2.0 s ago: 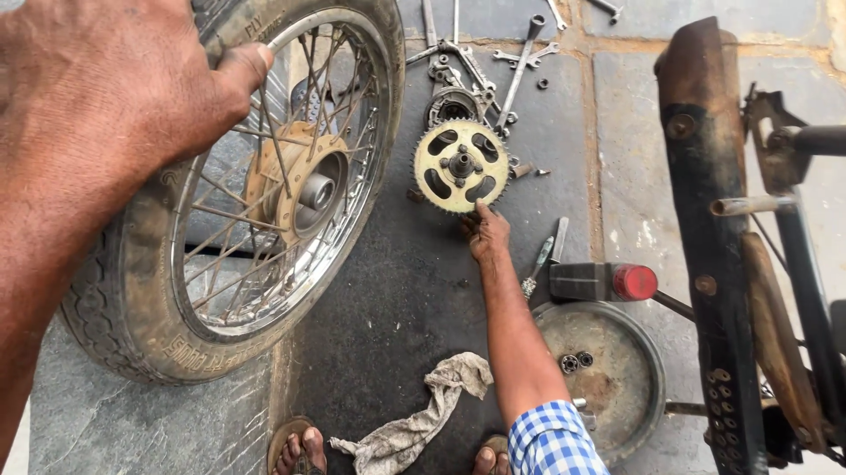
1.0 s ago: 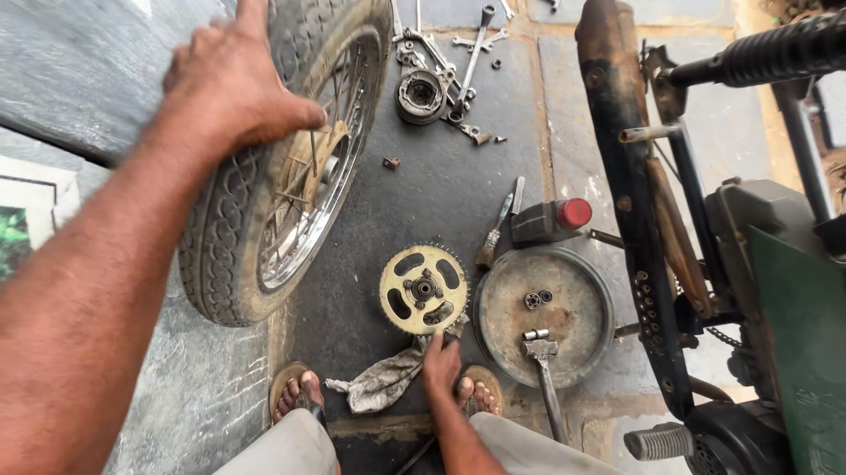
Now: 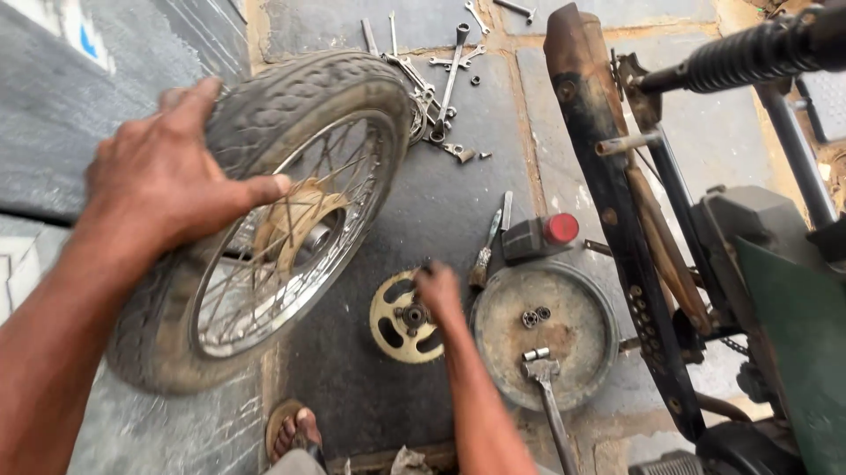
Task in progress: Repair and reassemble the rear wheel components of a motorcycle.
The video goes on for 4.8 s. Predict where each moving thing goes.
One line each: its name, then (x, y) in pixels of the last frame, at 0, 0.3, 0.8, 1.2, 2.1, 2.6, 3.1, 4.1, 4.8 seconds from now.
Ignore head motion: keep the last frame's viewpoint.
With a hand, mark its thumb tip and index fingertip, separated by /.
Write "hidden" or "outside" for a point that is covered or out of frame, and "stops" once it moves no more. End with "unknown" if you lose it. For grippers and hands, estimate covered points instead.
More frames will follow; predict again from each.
spoked motorcycle wheel: (271, 224) (261, 190) (254, 155) (283, 202) (337, 103) (332, 138) (386, 172) (397, 132) (397, 132)
round metal brake backing plate: (415, 119) (415, 119) (425, 132) (455, 213) (506, 324) (511, 338) (482, 339) (403, 283) (361, 307)
pair of curved brake shoes: (403, 107) (403, 107) (424, 129) (452, 210) (506, 319) (511, 332) (480, 334) (399, 280) (358, 304)
left hand: (287, 193)/(215, 89) (273, 153)/(171, 62) (235, 154)/(146, 80) (296, 156)/(223, 42) (269, 13)/(209, 8) (221, 110)/(182, 131) (323, 231)/(300, 259) (343, 259)/(342, 262) (336, 289)/(346, 291)
right hand: (413, 273)/(416, 272) (418, 175)/(419, 145) (426, 166)/(418, 132) (443, 241)/(444, 212) (494, 369)/(497, 325) (503, 384)/(502, 340) (480, 390)/(477, 354) (406, 332)/(394, 317) (352, 342)/(349, 333)

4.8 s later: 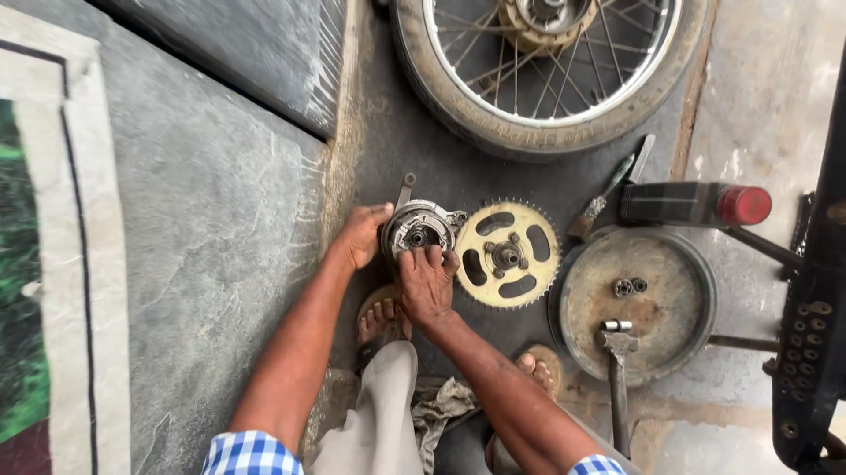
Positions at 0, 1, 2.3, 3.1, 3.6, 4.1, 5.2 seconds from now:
round metal brake backing plate: (420, 235) (396, 236) (386, 256) (385, 255) (392, 254) stops
pair of curved brake shoes: (420, 232) (390, 235) (381, 255) (378, 259) (383, 259) (388, 258) (426, 323)
left hand: (391, 205)/(400, 209) (384, 281)/(360, 213) (364, 258)/(332, 228) (378, 263)/(352, 226) (383, 262)/(360, 227) (384, 267)/(363, 231) (410, 307)/(415, 288)
right hand: (404, 271)/(403, 261) (412, 235)/(424, 213) (419, 279)/(431, 263) (392, 265)/(416, 254) (398, 266)/(416, 257) (391, 283)/(407, 261) (461, 304)/(438, 274)

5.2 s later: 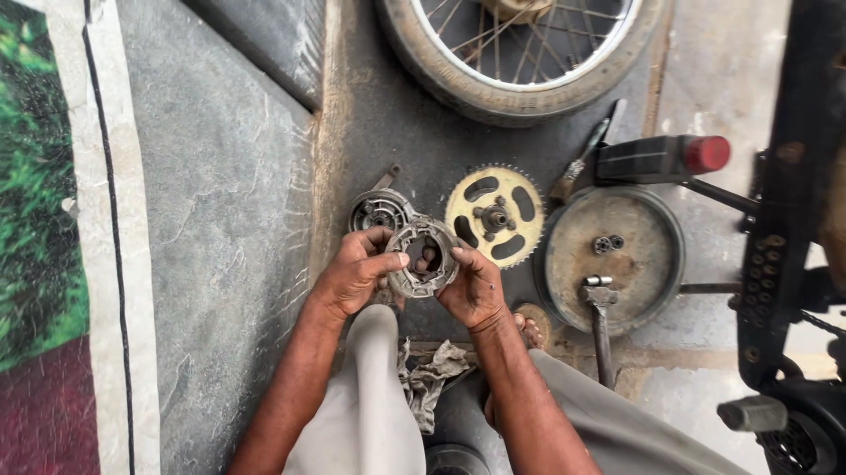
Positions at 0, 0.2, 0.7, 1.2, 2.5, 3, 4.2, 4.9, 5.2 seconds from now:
gold sprocket with hub: (494, 216) (494, 216) (494, 216) (494, 216) (494, 216) (489, 220) (503, 224) (501, 227) (509, 228)
pair of curved brake shoes: (422, 259) (443, 271) (518, 283) (417, 239) (384, 94) stops
small black rubber piece: hidden hidden hidden hidden (534, 289) (531, 240) hidden hidden hidden
left hand: (402, 259)/(406, 243) (422, 268)/(427, 247) (504, 272)/(477, 238) (418, 252)/(351, 148) (474, 247)/(461, 195) (454, 218)/(436, 209) (468, 223)/(450, 226) (469, 226)/(457, 217) (484, 230)/(470, 217)
right hand: (451, 251)/(427, 228) (464, 258)/(455, 234) (548, 286)/(546, 258) (422, 233)/(441, 226) (526, 287)/(528, 279) (514, 245)/(522, 233) (524, 230)/(534, 230) (565, 254)/(576, 248) (512, 251)/(518, 233)

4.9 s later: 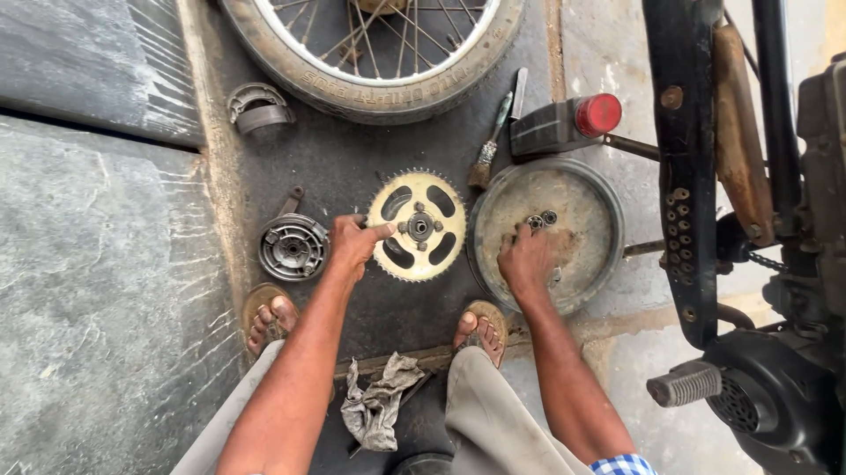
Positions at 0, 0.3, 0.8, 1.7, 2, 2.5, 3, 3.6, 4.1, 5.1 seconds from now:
gold sprocket with hub: (418, 226) (427, 225) (454, 261) (404, 328) (417, 319) (431, 275) (424, 260) (429, 259) (418, 262) (421, 267)
small metal spacer ring: hidden (432, 227) (521, 220) (553, 244) stops
small black rubber piece: hidden hidden hidden hidden hidden (492, 269) (471, 276) (486, 278) (489, 281) (493, 288)
left hand: (391, 229)/(380, 221) (407, 230)/(393, 219) (417, 269)/(415, 268) (381, 348)/(375, 343) (389, 321)/(388, 319) (403, 261)/(398, 255) (384, 263)/(377, 249) (394, 268)/(386, 255) (386, 267)/(359, 257) (378, 279)/(371, 284)
right hand: (502, 236)/(513, 227) (443, 245)/(447, 225) (502, 216)/(504, 211) (512, 245)/(528, 240) (439, 298)/(433, 292) (479, 271)/(476, 264) (459, 279)/(466, 268) (474, 277)/(481, 271) (432, 274)/(434, 262) (487, 291)/(489, 282)

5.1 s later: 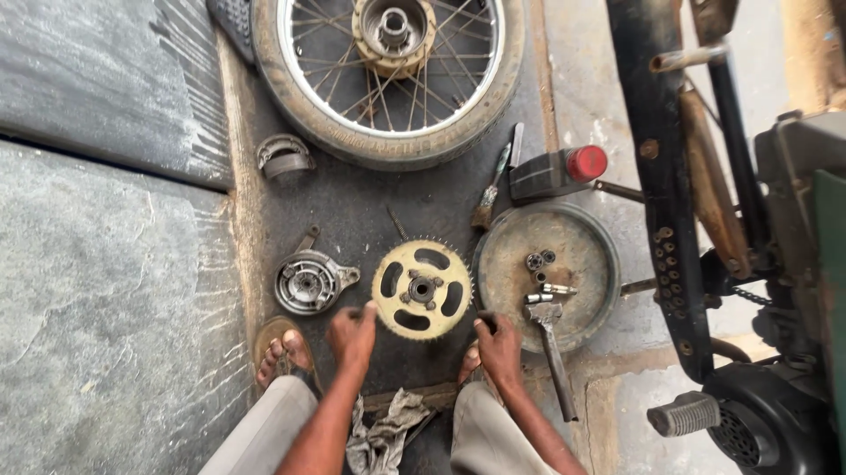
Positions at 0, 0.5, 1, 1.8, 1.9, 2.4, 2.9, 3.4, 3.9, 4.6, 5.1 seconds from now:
spoked motorcycle wheel: (391, 37) (391, 37) (388, 49) (395, 111) stops
small black rubber piece: (485, 319) (463, 220) (482, 299) (482, 261) (477, 225) (470, 50) outside hidden hidden outside hidden
left hand: (376, 310)/(369, 315) (398, 204)/(376, 179) (411, 201)/(400, 150) (375, 176)/(352, 149) (350, 140)/(316, 110) (328, 92)/(292, 53) (337, 98)/(303, 62) (336, 102)/(305, 67) (340, 112)/(311, 79) (345, 99)/(311, 64) (369, 291)/(363, 307)
right hand: (479, 322)/(482, 314) (454, 234)/(454, 228) (471, 303)/(472, 298) (473, 269)/(474, 263) (467, 234)/(467, 229) (463, 54)/(466, 52) (502, 5)/outside outside outside outside (405, 390)/(419, 380)

